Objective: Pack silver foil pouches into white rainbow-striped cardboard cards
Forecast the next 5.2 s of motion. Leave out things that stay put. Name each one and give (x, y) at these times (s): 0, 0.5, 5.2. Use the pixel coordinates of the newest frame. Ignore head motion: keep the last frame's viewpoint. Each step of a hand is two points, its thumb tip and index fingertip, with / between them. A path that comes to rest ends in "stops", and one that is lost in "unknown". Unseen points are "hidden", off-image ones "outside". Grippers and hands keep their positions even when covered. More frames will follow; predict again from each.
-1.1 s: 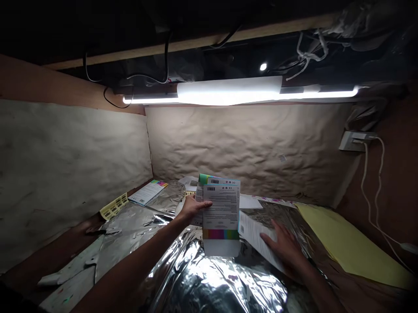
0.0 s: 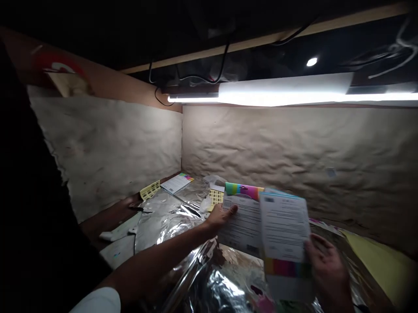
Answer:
white rainbow-striped cards, small bunch: (242, 219) (179, 178) (190, 199)
white rainbow-striped card: (286, 245) (300, 246) (254, 220)
left hand: (238, 204)/(237, 207) (181, 168)/(180, 167) outside
right hand: (301, 238)/(306, 236) (314, 240)/(316, 238) unknown

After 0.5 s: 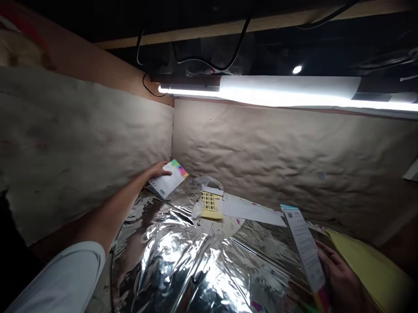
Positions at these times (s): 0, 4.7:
white rainbow-striped cards, small bunch: (169, 178) (191, 212)
white rainbow-striped card: (306, 256) (265, 234)
left hand: (173, 168)/(171, 167) outside

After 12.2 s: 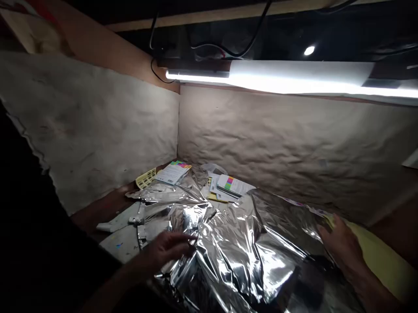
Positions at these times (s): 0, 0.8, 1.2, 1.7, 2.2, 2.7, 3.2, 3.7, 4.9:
silver foil pouch: (245, 248) (204, 232) (209, 226) (211, 224) (249, 228) (266, 243) (262, 256) (251, 260) (229, 263)
left hand: (189, 245)/(193, 242) (181, 190)/(183, 188) (185, 179)/(185, 173) (197, 185)/(194, 191) (255, 211)/(264, 200) (221, 299)/(234, 262) (209, 301)/(219, 274) (208, 311)/(214, 274) (180, 251)/(182, 240)

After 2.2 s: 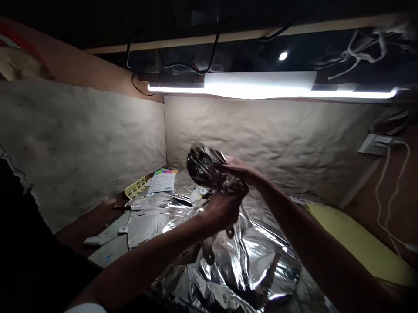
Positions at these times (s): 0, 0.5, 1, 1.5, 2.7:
silver foil pouch: (232, 222) (251, 234) (249, 247) (239, 252) (218, 258)
left hand: (235, 205)/(243, 194) (211, 291)/(220, 254) (201, 296)/(209, 269) (199, 304)/(203, 269) (170, 253)/(173, 243)
right hand: (218, 166)/(222, 168) (282, 189)/(283, 195) (271, 193)/(278, 187) (233, 224)/(233, 209) (225, 230)/(222, 218)

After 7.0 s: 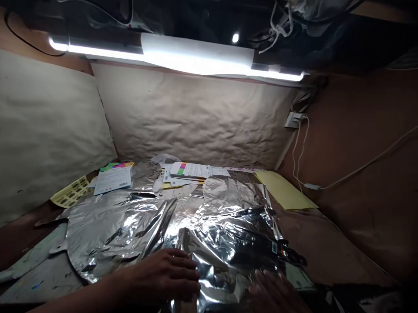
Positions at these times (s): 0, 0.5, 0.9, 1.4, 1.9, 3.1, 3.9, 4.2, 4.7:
silver foil pouch: (234, 219) (238, 246) (239, 208) (240, 211) (244, 213) (226, 226) (221, 228) (220, 231) (216, 231)

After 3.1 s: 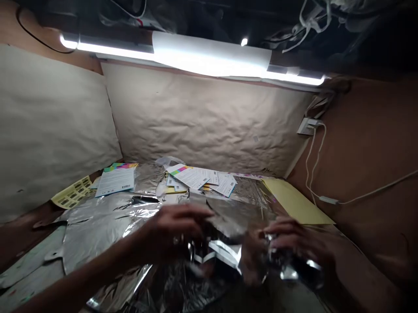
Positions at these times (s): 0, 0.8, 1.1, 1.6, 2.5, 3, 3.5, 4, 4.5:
silver foil pouch: (238, 248) (228, 244) (227, 248) (222, 247) (221, 239) (229, 268) (232, 245) (229, 241) (230, 237)
left hand: (198, 241)/(202, 241) (213, 238)/(201, 250) (203, 284)/(221, 269) (203, 299)/(224, 282) (205, 294)/(220, 247) outside/(224, 284) (213, 231)/(198, 233) (200, 234)/(194, 227) (229, 258)/(225, 226)
right hand: (281, 249)/(271, 248) (249, 265)/(246, 240) (247, 297)/(240, 264) (238, 307)/(228, 282) (230, 255)/(240, 263) outside/(243, 306) (254, 238)/(249, 241) (252, 240)/(257, 246) (253, 241)/(250, 224)

